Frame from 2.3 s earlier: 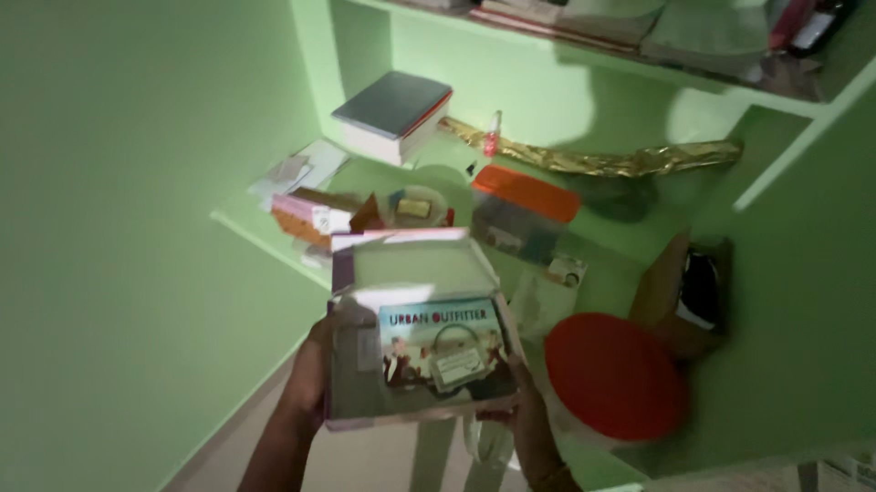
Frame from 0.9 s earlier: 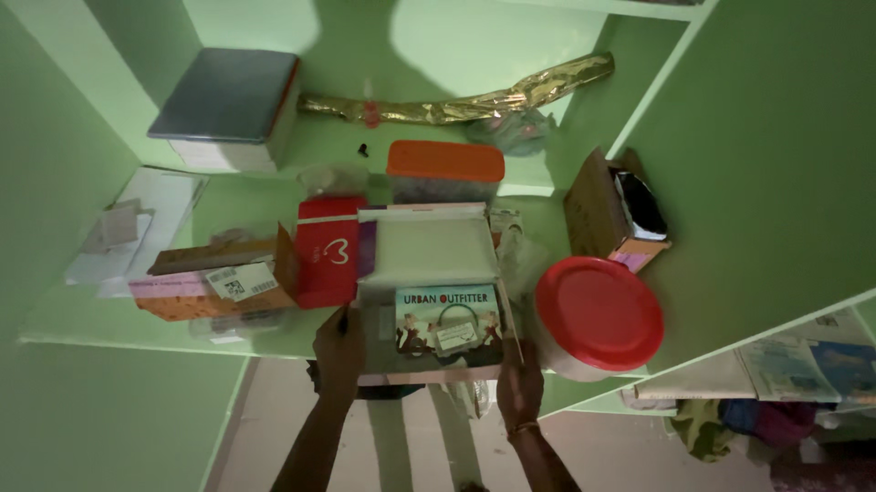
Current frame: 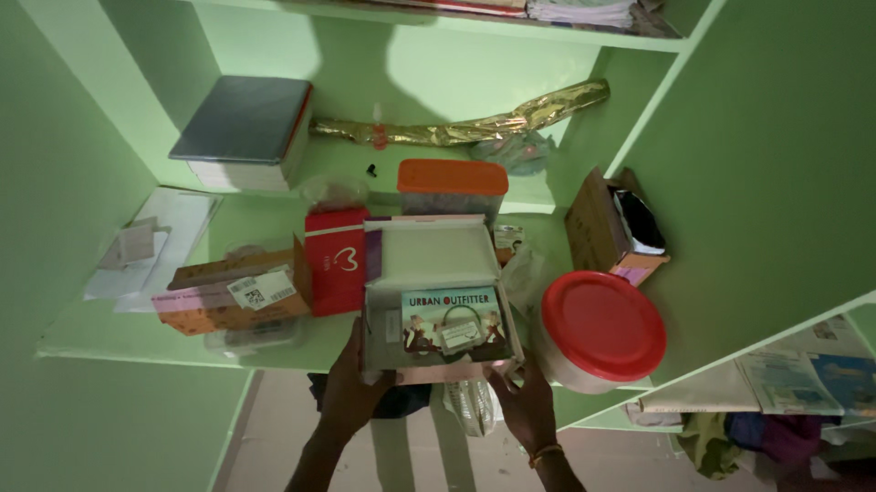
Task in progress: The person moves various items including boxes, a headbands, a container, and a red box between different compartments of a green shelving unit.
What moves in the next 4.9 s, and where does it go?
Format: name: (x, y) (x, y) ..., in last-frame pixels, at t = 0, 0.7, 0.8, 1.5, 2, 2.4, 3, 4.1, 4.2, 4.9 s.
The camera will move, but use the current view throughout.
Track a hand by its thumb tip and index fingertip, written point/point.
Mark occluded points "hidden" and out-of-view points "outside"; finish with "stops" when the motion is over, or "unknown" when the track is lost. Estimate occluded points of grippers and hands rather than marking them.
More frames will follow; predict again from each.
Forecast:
small clear plastic packet with label: (461, 335) (455, 336) (455, 330) (428, 337) (427, 331) (425, 333) (417, 346) (435, 329) (435, 326) (421, 323)
left hand: (397, 378)/(356, 317) (388, 367)/(359, 322) (390, 366)/(372, 327) (422, 347)/(427, 323) (420, 351)/(432, 328) (413, 350)/(433, 329) (391, 314)/(430, 328) (407, 310)/(441, 320) (400, 306)/(443, 320) (386, 307)/(435, 314)
right hand: (486, 366)/(503, 348) (469, 355)/(456, 319) (464, 348)/(458, 313) (438, 361)/(438, 324) (440, 360)/(444, 315) (439, 366)/(441, 314) (434, 360)/(422, 318) (437, 330)/(436, 313) (434, 328)/(431, 312) (448, 337)/(439, 321)

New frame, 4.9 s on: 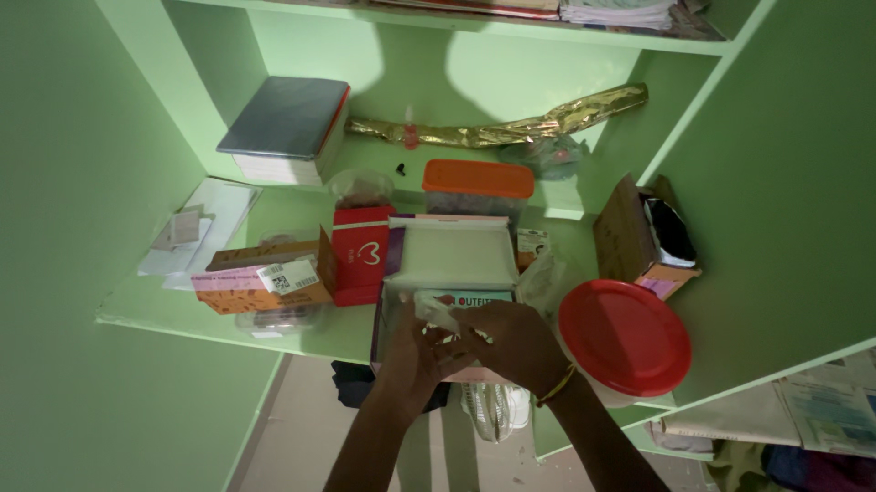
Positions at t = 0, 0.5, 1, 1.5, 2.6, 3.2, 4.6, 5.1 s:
Urban Outfitter card: (464, 306) (464, 306) (464, 306) (464, 306) (464, 306) (464, 306) (466, 305) (463, 284)
small clear plastic packet with label: (438, 313) (447, 309) (445, 307) (448, 308) (426, 297) (388, 313) hidden hidden
thin metal bangle: hidden hidden hidden hidden (478, 319) (478, 319) (478, 319) (501, 282)
left hand: (405, 295)/(453, 307) (409, 300)/(453, 308) (418, 294)/(437, 295) (434, 307)/(431, 289) (411, 312)/(400, 291) (394, 330)/(375, 330) (425, 315)/(415, 318) (410, 310)/(413, 300)
right hand: (463, 328)/(455, 313) (477, 301)/(470, 285) (462, 315)/(462, 294) (466, 313)/(465, 292) (448, 301)/(440, 277) (394, 313)/(389, 303) (485, 347)/(488, 319) (490, 286)/(495, 281)

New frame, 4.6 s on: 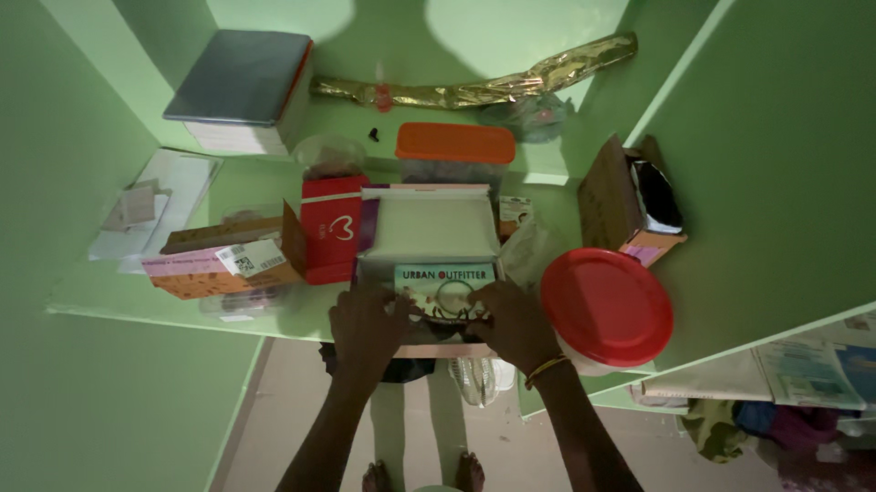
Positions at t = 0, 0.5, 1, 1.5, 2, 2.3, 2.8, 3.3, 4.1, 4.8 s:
Urban Outfitter card: (445, 292) (441, 271) (446, 272) (451, 251) (447, 242) (442, 239) (445, 252) (445, 293) stops
thin metal bangle: (456, 299) (481, 267) (485, 247) (521, 303) hidden hidden hidden hidden hidden hidden
left hand: (405, 300)/(395, 303) (390, 294)/(392, 283) (412, 293)/(407, 280) (437, 261)/(438, 261) (423, 238)/(435, 257) (418, 231)/(433, 254) (426, 267)/(422, 268) (390, 291)/(395, 299) (406, 328)/(395, 322) (407, 321)/(393, 318)
right hand: (469, 330)/(472, 301) (473, 267)/(477, 262) (482, 230)/(486, 221) (524, 301)/(508, 301) (473, 307)/(465, 302) (458, 307)/(451, 293) (457, 291)/(460, 288) (519, 300)/(524, 305) (494, 304)/(498, 305) (416, 329)/(413, 319)

